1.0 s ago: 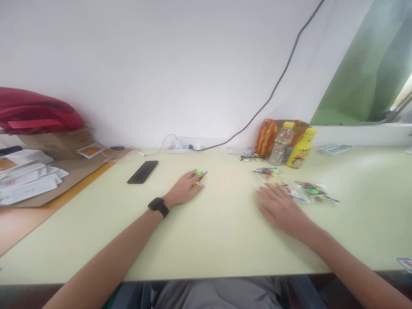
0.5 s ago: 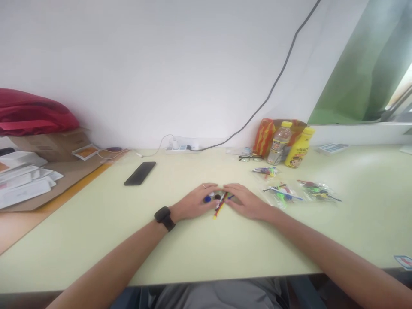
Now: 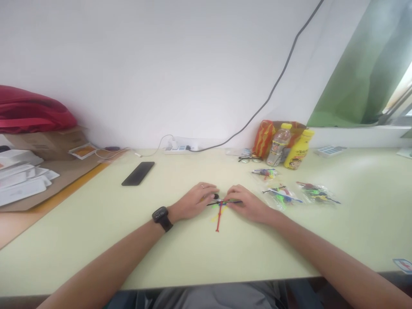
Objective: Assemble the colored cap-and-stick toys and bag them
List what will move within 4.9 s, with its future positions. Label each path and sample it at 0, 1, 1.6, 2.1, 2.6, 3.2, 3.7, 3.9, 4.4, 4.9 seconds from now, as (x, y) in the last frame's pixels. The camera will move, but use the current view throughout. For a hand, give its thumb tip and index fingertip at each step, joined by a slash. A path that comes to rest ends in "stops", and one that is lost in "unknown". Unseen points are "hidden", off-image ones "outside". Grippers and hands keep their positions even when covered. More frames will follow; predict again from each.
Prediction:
green cap: hidden (210, 185) (210, 186) (212, 186) (217, 193) (218, 194) (218, 195) (220, 196) (196, 176) (196, 177)
green stick: hidden hidden hidden (229, 187) (220, 194) (222, 196) (221, 196) (219, 199) (195, 177) hidden
black stick: (222, 203) (218, 210) stops
left hand: (212, 197)/(222, 192) (213, 188)/(214, 185) (215, 190)/(214, 188) (217, 193)/(216, 187) (222, 199)/(224, 194) (222, 200)/(223, 196) (222, 198)/(222, 198) (220, 196)/(222, 197) (199, 177)/(194, 179) (206, 192)/(204, 192)
right hand: (229, 205)/(223, 205) (227, 202)/(226, 204) (231, 197)/(230, 200) (235, 188)/(236, 190) (226, 197)/(222, 197) (227, 198)/(226, 198) (228, 195)/(227, 199) (229, 195)/(227, 192) (231, 201)/(225, 201) (232, 201)/(231, 205)

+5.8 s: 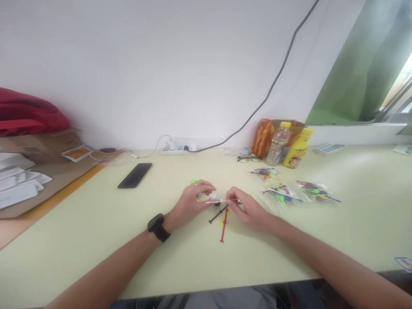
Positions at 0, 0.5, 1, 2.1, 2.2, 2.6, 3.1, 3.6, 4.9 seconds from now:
white cap: (212, 196) (218, 202) (203, 183) hidden hidden (189, 186) stops
white stick: (216, 201) (214, 206) (201, 184) hidden hidden hidden hidden hidden hidden
red cap: (204, 189) (204, 189) (204, 189) (206, 192) (206, 192) (218, 201) (218, 201) (218, 201) (207, 192)
red stick: (224, 226) (224, 226) (224, 226) (218, 214) (220, 206) (218, 203) (217, 204) (215, 206) (208, 191)
left hand: (218, 201)/(218, 190) (224, 207)/(224, 206) (206, 184)/(206, 184) (208, 196)/(206, 194) (209, 195)/(208, 193) (224, 208)/(225, 203) (223, 206)/(224, 206) (223, 207)/(225, 204) (207, 193)/(206, 192)
right hand: (229, 201)/(230, 205) (226, 205)/(225, 208) (230, 200)/(227, 197) (228, 209)/(226, 214) (230, 203)/(227, 208) (229, 200)/(225, 202) (227, 205)/(222, 205) (227, 206)/(223, 207) (232, 215)/(228, 215)

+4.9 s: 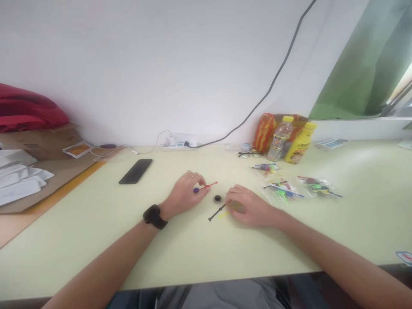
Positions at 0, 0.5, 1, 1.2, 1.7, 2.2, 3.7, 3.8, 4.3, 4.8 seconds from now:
yellow cap: hidden (199, 195) (213, 192) (219, 194) (221, 199) (207, 180) (201, 179) stops
yellow stick: (224, 214) (229, 208) (223, 205) (221, 204) (222, 201) (210, 180) (201, 180) stops
blue cap: (196, 190) (196, 190) (196, 190) (196, 190) (196, 190) (196, 190) (192, 178) (194, 176) (211, 189) (211, 188)
blue stick: hidden hidden hidden hidden hidden hidden (228, 198) (232, 197) (231, 198) (232, 189)
left hand: (208, 188)/(206, 187) (203, 201)/(201, 198) (220, 196)/(218, 194) (223, 201)/(226, 196) (225, 205)/(228, 202) (211, 183)/(210, 179) (196, 180)/(197, 179) (198, 178)/(198, 178) (217, 193)/(216, 189) (217, 191)/(218, 187)
right hand: (232, 210)/(228, 210) (234, 210)/(232, 211) (231, 206)/(230, 207) (229, 204)/(227, 207) (229, 204)/(225, 201) (231, 197)/(228, 197) (232, 202)/(228, 203) (236, 197)/(231, 197) (239, 197)/(240, 200) (239, 190)/(239, 193)

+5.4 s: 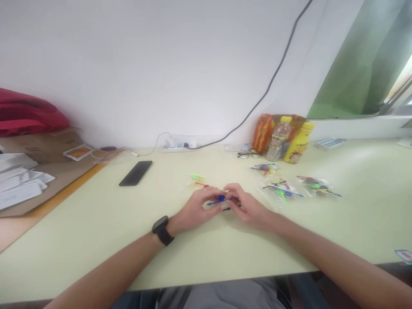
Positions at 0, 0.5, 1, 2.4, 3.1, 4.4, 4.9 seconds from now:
blue cap: (221, 198) (219, 199) (218, 199) (209, 189) hidden hidden hidden
blue stick: (218, 203) (220, 200) (219, 201) (212, 187) hidden (194, 195) (194, 195)
left hand: (222, 207)/(230, 196) (226, 206)/(230, 200) (224, 204)/(228, 201) (211, 192)/(214, 191) (217, 204)/(222, 201) (226, 210)/(227, 207) (225, 210)/(226, 207)
right hand: (229, 203)/(224, 192) (227, 205)/(222, 194) (228, 205)/(223, 193) (233, 212)/(231, 213) (234, 210)/(233, 210) (227, 208)/(225, 206) (227, 208)/(228, 207)

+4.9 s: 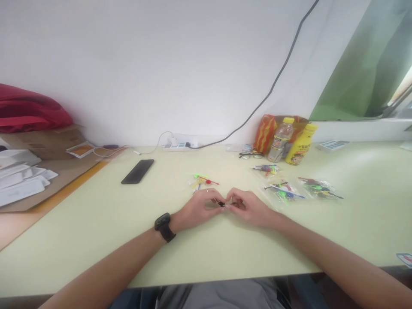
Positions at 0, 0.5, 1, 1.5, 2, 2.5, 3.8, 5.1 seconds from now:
black stick: (224, 204) (220, 204) (217, 200) stops
clear plastic bag: (233, 148) (233, 148) (232, 149) (231, 146) (224, 160) (212, 141) (216, 155) (211, 172)
left hand: (226, 210)/(228, 206) (224, 207)/(226, 205) (218, 199)/(222, 196) (211, 172)/(206, 152) (209, 147)/(206, 151) (218, 152)/(217, 158) (208, 152)/(206, 155) (218, 184)/(229, 175)
right hand: (228, 208)/(230, 207) (232, 197)/(235, 203) (238, 165)/(233, 162) (241, 150)/(238, 150) (237, 152)/(240, 156) (229, 139)/(234, 144) (230, 146)/(226, 150) (246, 183)/(212, 182)

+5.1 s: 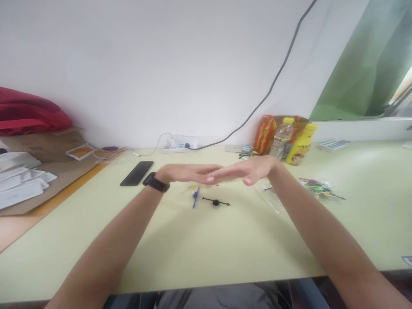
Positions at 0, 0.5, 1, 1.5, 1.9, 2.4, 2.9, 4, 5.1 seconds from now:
green cap: (196, 178) (196, 178) (196, 178) (196, 178) (196, 178) (211, 171) (221, 150) (210, 163) (182, 142)
green stick: (196, 178) (196, 178) (196, 178) (196, 178) (196, 178) (211, 171) (222, 150) (210, 163) (182, 142)
red cap: (207, 183) (207, 183) (218, 168) (217, 162) (182, 157) hidden hidden (208, 169) (187, 150)
red stick: (208, 182) (208, 182) (216, 169) (216, 164) (182, 160) hidden hidden hidden (187, 152)
yellow cap: (203, 182) (203, 182) (203, 182) (203, 182) (203, 182) (216, 171) (234, 142) (223, 155) (179, 133)
yellow stick: (203, 183) (203, 183) (203, 183) (203, 183) (203, 183) (215, 171) (233, 141) (224, 155) (181, 135)
clear plastic bag: (209, 174) (196, 159) (190, 160) (205, 163) (184, 146) (190, 160) (202, 161) (211, 155) (183, 132)
left hand: (216, 187)/(229, 177) (191, 170)/(200, 158) (190, 171)/(194, 158) (203, 171)/(212, 161) (180, 152)/(191, 147) (189, 162)/(195, 158) (199, 170)/(209, 162) (199, 168)/(214, 160) (177, 141)/(194, 134)
right hand: (245, 187)/(211, 184) (220, 155)/(220, 158) (222, 168)/(223, 170) (222, 150)/(220, 153) (217, 174)/(208, 167) (216, 175)/(214, 175) (233, 146)/(234, 150) (223, 143)/(221, 145) (213, 160)/(212, 159)

